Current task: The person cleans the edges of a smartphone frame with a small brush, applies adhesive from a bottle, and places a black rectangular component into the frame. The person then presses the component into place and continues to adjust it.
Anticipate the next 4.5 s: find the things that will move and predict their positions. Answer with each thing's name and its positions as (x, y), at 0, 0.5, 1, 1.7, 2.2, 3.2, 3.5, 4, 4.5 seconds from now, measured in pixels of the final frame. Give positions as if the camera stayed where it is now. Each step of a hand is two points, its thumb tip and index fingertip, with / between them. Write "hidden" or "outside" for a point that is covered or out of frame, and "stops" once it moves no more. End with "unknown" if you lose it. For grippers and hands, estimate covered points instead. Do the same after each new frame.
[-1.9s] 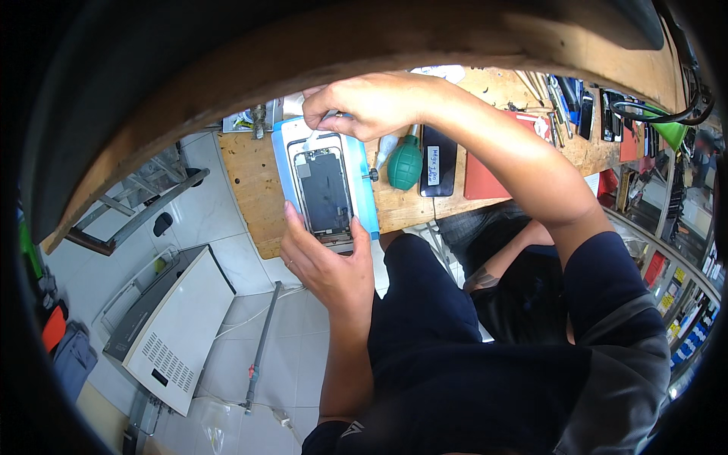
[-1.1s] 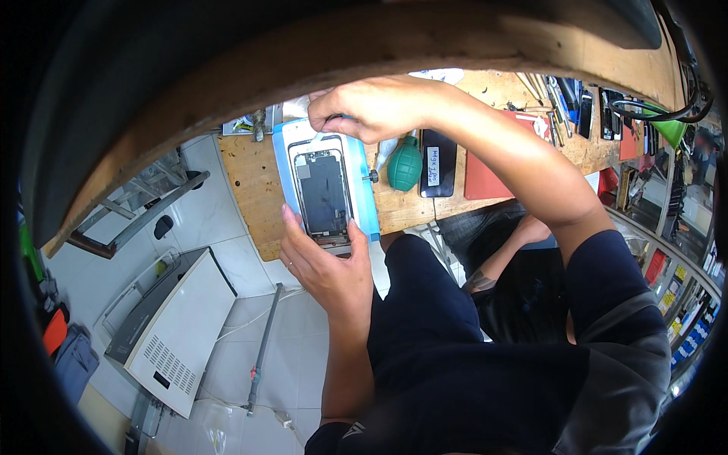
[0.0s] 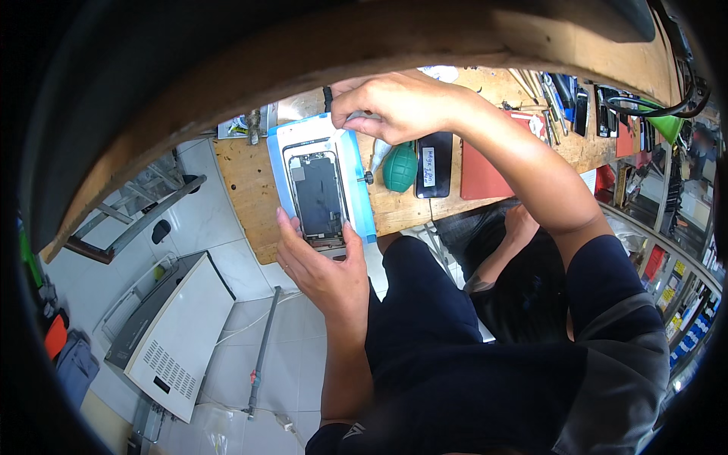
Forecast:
cracked black phone screen: (316, 199) (315, 200) (316, 199) (315, 199) (316, 198) (318, 199) (317, 200) (309, 202) (279, 263)
slim metal blade tool: (358, 117) (358, 118) (351, 121) hidden hidden hidden (326, 135) (393, 102) (370, 203)
left hand: (342, 228)/(279, 210) (341, 229)/(277, 209) (341, 230)/(277, 209) (340, 229)/(276, 209) (341, 229)/(278, 209) (347, 230)/(281, 210) (342, 231)/(277, 210) (335, 238)/(265, 214) (258, 325)/(292, 248)
right hand: (353, 131)/(344, 126) (354, 132)/(345, 127) (346, 135)/(339, 131) (336, 137)/(331, 131) (339, 139)/(329, 132) (333, 138)/(327, 133) (333, 137)/(326, 130) (387, 114)/(385, 103) (339, 235)/(317, 205)

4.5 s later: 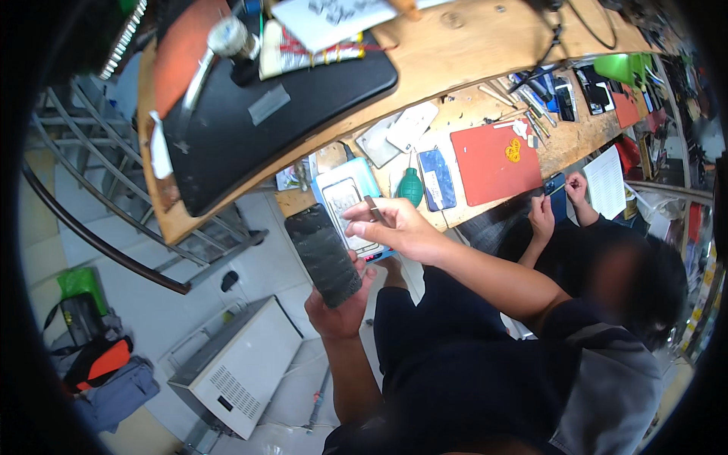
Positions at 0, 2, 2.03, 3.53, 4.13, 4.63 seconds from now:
cracked black phone screen: (323, 255) (313, 246) (313, 247) (307, 204) (349, 213) (352, 203)
thin black phone bezel frame: (351, 216) (351, 216) (350, 220) (322, 238) stops
slim metal blade tool: (374, 210) (385, 250) (385, 252) hidden (396, 233) hidden
left hand: (308, 294)/(332, 248) (303, 242)/(322, 228) (303, 242)/(323, 227) (310, 205)/(312, 190) (325, 202)/(334, 195) (332, 192)/(324, 172)
right hand: (356, 230)/(344, 217) (381, 250)/(385, 249) (380, 252)/(383, 251) (321, 267)/(339, 255) (372, 230)/(376, 223) (373, 230)/(378, 222)

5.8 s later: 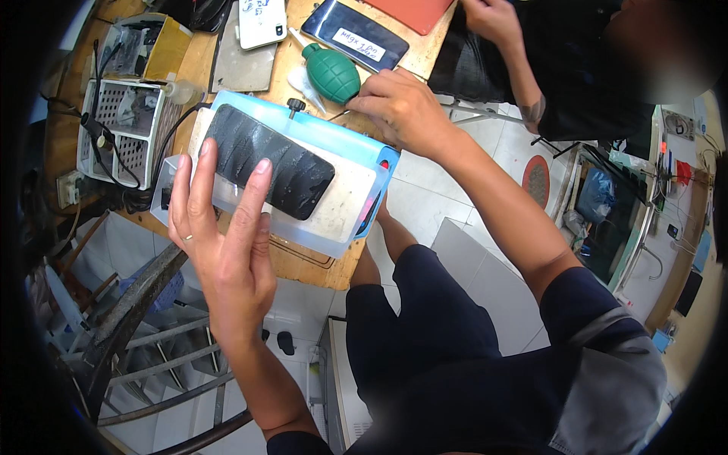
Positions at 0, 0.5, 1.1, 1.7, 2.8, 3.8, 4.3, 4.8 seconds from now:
cracked black phone screen: (267, 162) (273, 167) (266, 177) (229, 236) (278, 179) stops
slim metal blade tool: (344, 113) (343, 102) (357, 100) (373, 98) stops
left hand: (262, 217)/(269, 166) (250, 217)/(286, 141) (239, 222)/(284, 127) (255, 249)/(164, 307) (264, 223)/(282, 184) (303, 244)/(306, 186) (259, 268)/(251, 265) (390, 293)/(388, 279)
right hand: (370, 117)/(356, 106) (368, 113)/(356, 101) (348, 117)/(330, 102) (270, 143)/(229, 144) (294, 130)/(277, 128) (377, 195)/(367, 173) (407, 95)/(402, 80) (377, 109)/(379, 100)

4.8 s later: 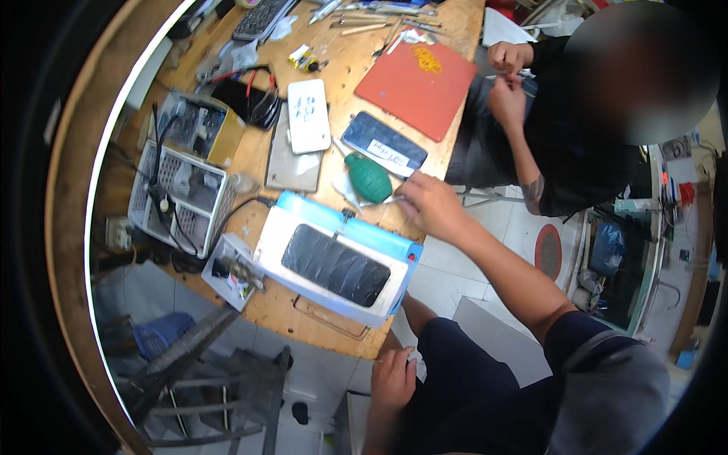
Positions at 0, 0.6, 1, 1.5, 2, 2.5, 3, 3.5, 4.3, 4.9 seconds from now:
small black rectangular card: hidden (226, 266) (212, 273) (190, 285) (178, 304) (338, 378) (380, 100) (415, 221) (382, 255) (386, 261)
left hand: (413, 362)/(411, 350) (323, 361)/(322, 357) (225, 275)/(217, 272) (183, 288)/(177, 277) (177, 312)/(177, 305) (316, 372)/(312, 368) (326, 281)/(316, 284) (388, 298)/(383, 287) (352, 290)/(334, 257) (351, 289)/(333, 256)
right hand: (402, 206)/(403, 198) (443, 217)/(441, 212) (430, 298)/(429, 300) (453, 278)/(450, 273) (433, 259)/(426, 244) (358, 383)/(361, 376) (383, 83)/(381, 93) (424, 203)/(412, 200) (374, 248)/(374, 243) (378, 254)/(383, 248)

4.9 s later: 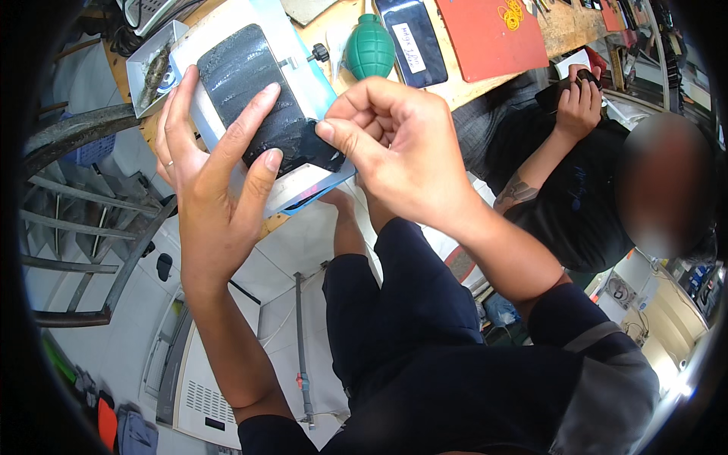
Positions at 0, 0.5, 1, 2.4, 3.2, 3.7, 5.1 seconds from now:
small black rectangular card: (324, 149) (322, 149) (313, 124) (266, 155) (288, 136) (272, 152) (303, 139)
left hand: (261, 153)/(267, 97) (273, 180)/(261, 113) (271, 185)/(250, 107) (279, 180)/(167, 110) (283, 184)/(174, 108) (276, 185)/(173, 109) (274, 189)/(266, 153)
right hand: (322, 131)/(332, 128) (322, 134)/(330, 128) (311, 102)/(317, 97) (258, 136)/(252, 124) (286, 127)/(279, 115) (265, 138)/(265, 125) (297, 122)/(297, 108)

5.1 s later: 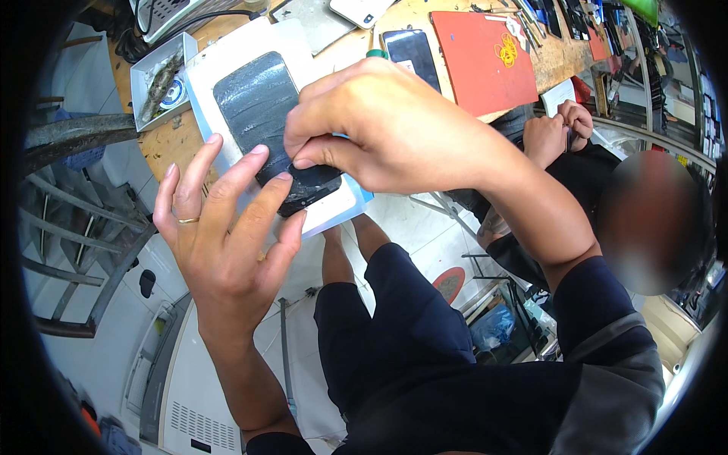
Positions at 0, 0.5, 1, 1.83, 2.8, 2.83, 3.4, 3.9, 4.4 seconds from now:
cracked black phone screen: (276, 133) (273, 135) (276, 135) (277, 136) (286, 140) (284, 134) (264, 160) (265, 161) hidden
small black rectangular card: (315, 174) (340, 177) (340, 194) (336, 202) (349, 183) (347, 178) (351, 170) (353, 176) (352, 181)
left hand: (279, 220)/(277, 185) (281, 219)/(273, 186) (300, 216)/(285, 187) (303, 216)/(286, 188) (295, 228)/(311, 131) (295, 226)/(307, 128) (315, 218)/(286, 132) (315, 213)/(290, 129) unknown
right hand: (310, 156)/(310, 143) (336, 161)/(339, 150) (344, 175)/(348, 176) (341, 185)/(348, 190) (350, 160)/(351, 159) (349, 159)/(351, 160) (352, 157)/(354, 158) (350, 167)/(353, 170) (351, 172)/(358, 176)

